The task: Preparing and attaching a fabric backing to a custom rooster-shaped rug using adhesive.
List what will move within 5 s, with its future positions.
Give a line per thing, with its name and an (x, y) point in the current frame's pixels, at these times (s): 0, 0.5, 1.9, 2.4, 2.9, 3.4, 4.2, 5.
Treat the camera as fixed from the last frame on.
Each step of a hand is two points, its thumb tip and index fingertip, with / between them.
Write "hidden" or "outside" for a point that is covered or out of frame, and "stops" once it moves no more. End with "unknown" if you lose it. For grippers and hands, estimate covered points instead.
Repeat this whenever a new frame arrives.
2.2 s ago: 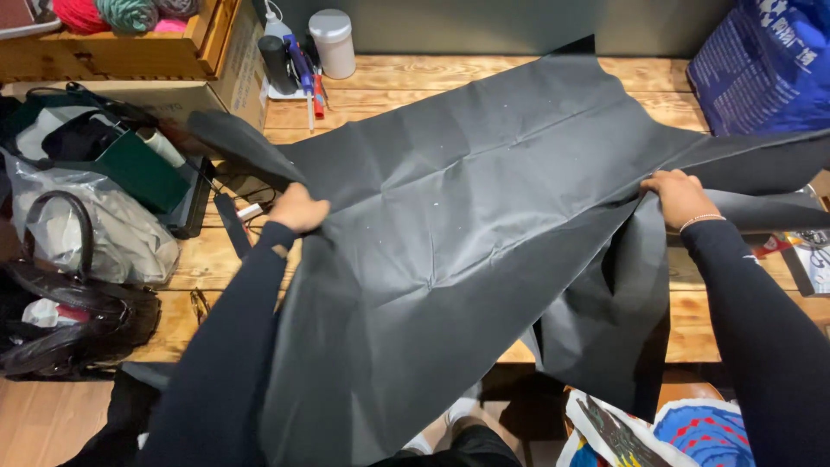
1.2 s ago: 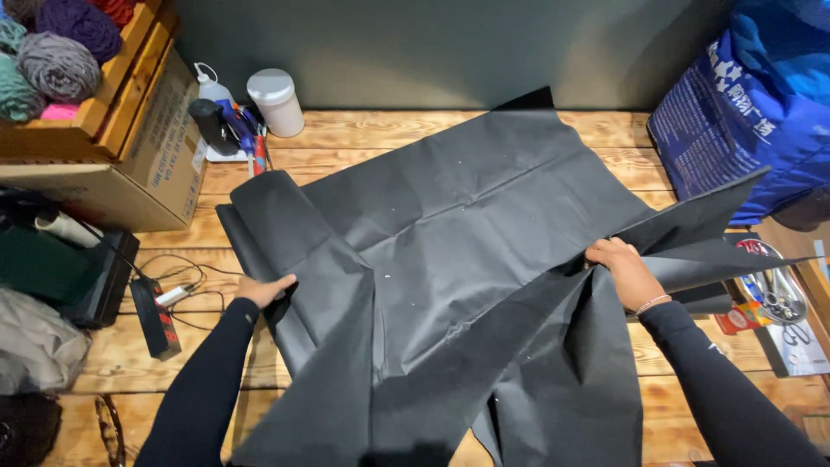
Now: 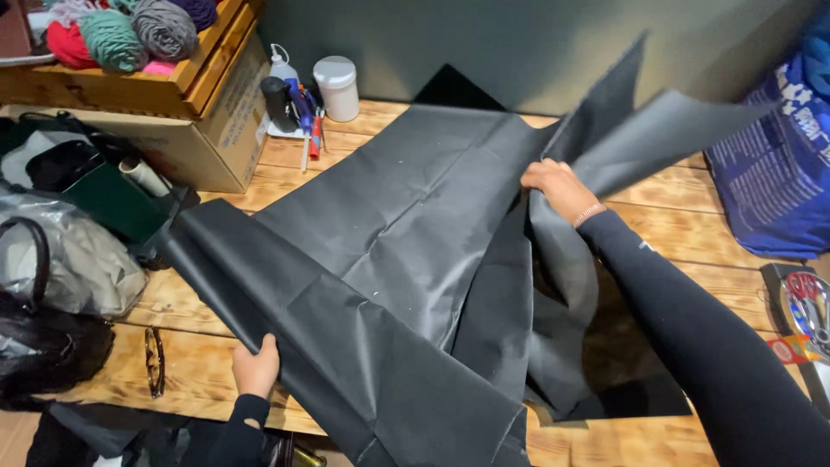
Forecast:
black backing fabric sheet: (428, 279) (446, 265) (481, 235) (488, 245) (510, 246) (519, 240) (529, 242) (511, 245)
left hand: (268, 335)/(264, 335) (272, 373)/(255, 379) (322, 241)/(307, 242) (315, 244)/(301, 242) (300, 254)/(286, 247) (311, 243)/(295, 231) (408, 226)/(387, 209) (343, 249)/(301, 232)
right hand: (538, 186)/(525, 187) (589, 179)/(563, 159) (562, 265)/(567, 242) (596, 284)/(602, 277) (648, 281)/(651, 287) (736, 318)/(763, 329) (714, 328)/(726, 329) (585, 304)/(603, 278)

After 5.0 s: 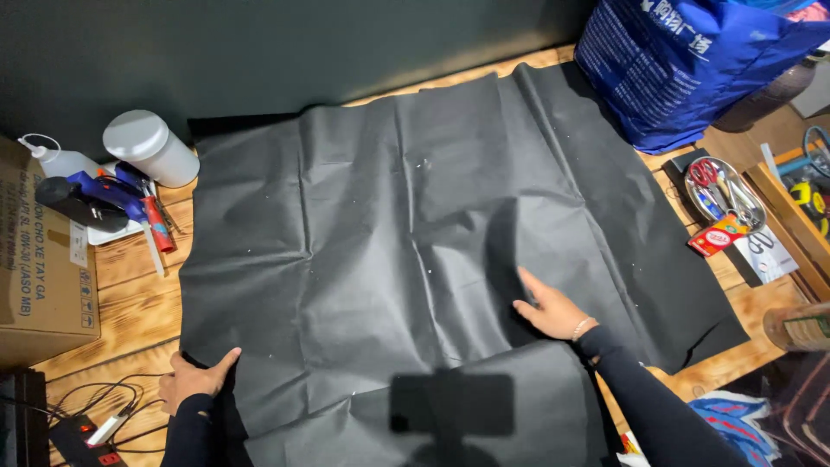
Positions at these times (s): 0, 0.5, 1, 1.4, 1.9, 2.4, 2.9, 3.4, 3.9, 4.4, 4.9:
black backing fabric sheet: (421, 266) (418, 280) (414, 264) (419, 262) (416, 263) (396, 270) (391, 276) (393, 291) (424, 288) (401, 310) (374, 318)
left hand: (238, 353)/(174, 358) (264, 344)/(223, 327) (251, 305)/(188, 331) (243, 338)/(185, 357) (245, 337)/(176, 350) (238, 341)/(233, 346) (216, 337)/(220, 318) (219, 320)/(228, 304) (253, 321)/(257, 311) (234, 321)/(250, 308) (85, 367)/(96, 349)
right hand: (517, 303)/(523, 265) (469, 328)/(450, 276) (467, 304)/(475, 290) (496, 285)/(505, 280) (435, 276)/(457, 241) (334, 312)/(379, 275) (292, 313)/(348, 277) (267, 357)/(279, 303) (317, 359)/(298, 344) (272, 421)/(260, 386) (444, 312)/(465, 292)

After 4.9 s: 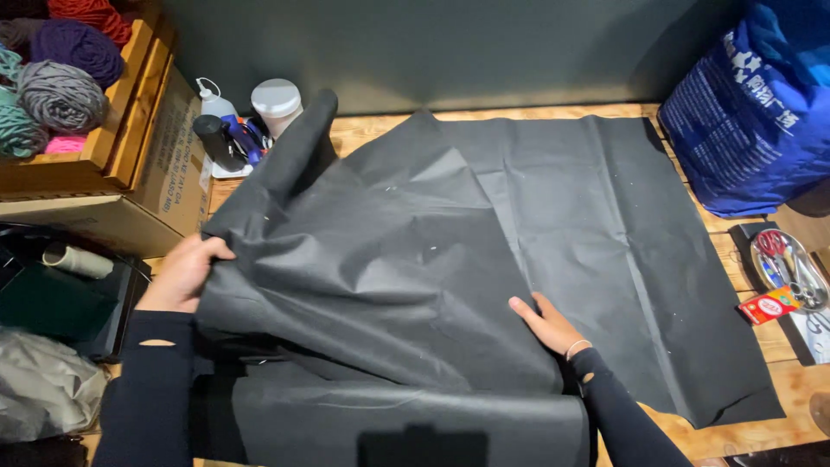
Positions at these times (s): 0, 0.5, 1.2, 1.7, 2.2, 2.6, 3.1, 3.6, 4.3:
black backing fabric sheet: (454, 285) (440, 295) (450, 286) (462, 280) (473, 265) (456, 259) (446, 269) (451, 278) (439, 283)
left hand: (229, 252)/(237, 241) (139, 193)/(187, 183) (249, 242)/(224, 244) (294, 279)/(291, 281) (248, 263)/(246, 277) (302, 238)/(297, 209) (444, 414)/(478, 391) (364, 387)/(400, 383) (294, 387)/(317, 343)
right hand: (515, 302)/(536, 293) (448, 333)/(433, 327) (443, 319)/(439, 304) (450, 311)/(449, 299) (524, 298)/(554, 265) (530, 294)/(556, 264) (488, 338)/(499, 305) (523, 303)/(522, 299) (518, 361)/(533, 325)

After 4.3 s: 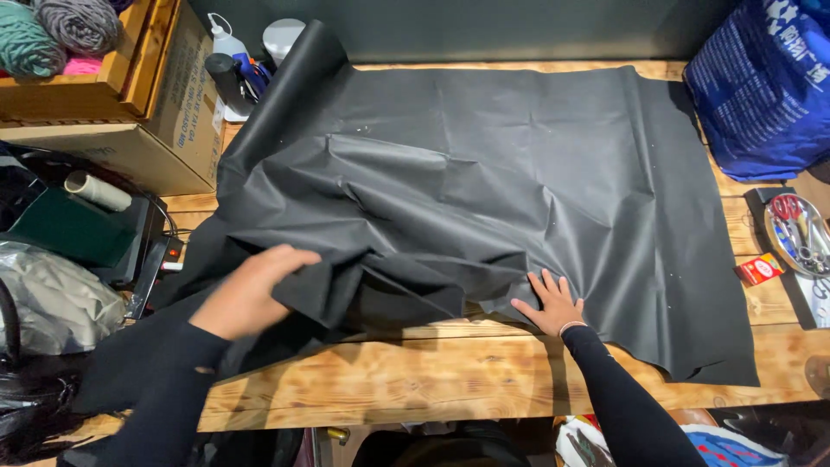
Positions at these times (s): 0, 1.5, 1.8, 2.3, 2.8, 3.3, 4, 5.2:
left hand: (299, 298)/(321, 258) (386, 277)/(393, 266) (375, 300)/(378, 288) (420, 261)/(392, 262) (456, 235)/(446, 175) (431, 240)/(423, 175) (494, 259)/(490, 236) (386, 289)/(379, 227)
right hand: (514, 304)/(532, 273) (488, 231)/(487, 222) (537, 276)/(558, 252) (557, 275)/(580, 241) (502, 232)/(525, 186) (629, 173)/(668, 160) (582, 244)/(614, 209) (549, 309)/(599, 280)

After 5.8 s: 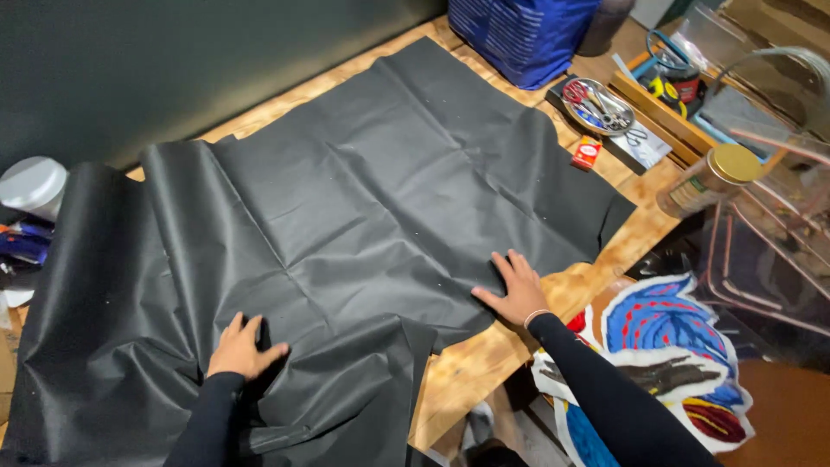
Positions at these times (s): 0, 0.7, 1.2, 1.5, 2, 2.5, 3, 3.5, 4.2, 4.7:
black backing fabric sheet: (305, 259) (372, 202) stops
rooster-shaped tufted rug: (655, 376) (665, 382) (629, 384) (635, 379) (650, 376) (662, 374) (745, 388) outside (424, 111) (442, 144)
left hand: (286, 348)/(257, 314) (614, 362)/(600, 340) (543, 371)/(526, 370) (541, 375)/(516, 386) (561, 361)/(541, 357) (579, 380)/(533, 392) (604, 373)/(603, 381) (692, 324)/(682, 312) (365, 50)/(365, 40) (416, 86)/(397, 68)
right hand: (476, 293)/(496, 254) (712, 389)/(728, 388) (684, 369)/(712, 381) (686, 352)/(737, 336) (706, 360)/(711, 334) (729, 370)/(718, 357) outside/(814, 373) outside (496, 159)/(491, 147) (479, 207)/(471, 210)

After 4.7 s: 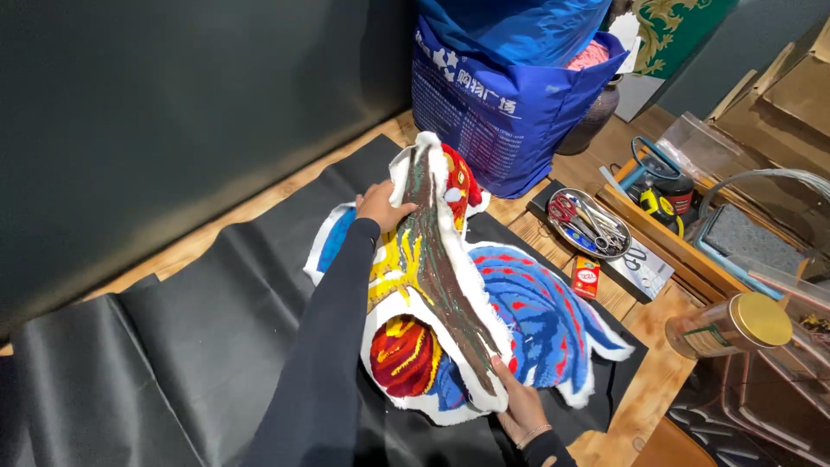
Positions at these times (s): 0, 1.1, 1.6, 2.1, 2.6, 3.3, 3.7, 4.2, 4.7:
black backing fabric sheet: (253, 350) (253, 350) (253, 350) outside outside outside outside (139, 464) (139, 464)
rooster-shaped tufted rug: (454, 298) (406, 312) (383, 320) (385, 322) (373, 302) (385, 288) (390, 298) (380, 304) (388, 311)
left hand: (416, 210)/(393, 188) (151, 425)/(213, 403) (218, 424)/(193, 419) (200, 450)/(175, 444) outside outside outside (231, 421)/(209, 449) (216, 427)/(215, 435)
right hand: (498, 362)/(487, 359) (380, 404)/(377, 361) outside outside/(317, 456) (253, 375)/(259, 333) (247, 344)/(259, 349) (235, 339)/(243, 336) (401, 264)/(411, 243) (513, 230)/(523, 229)

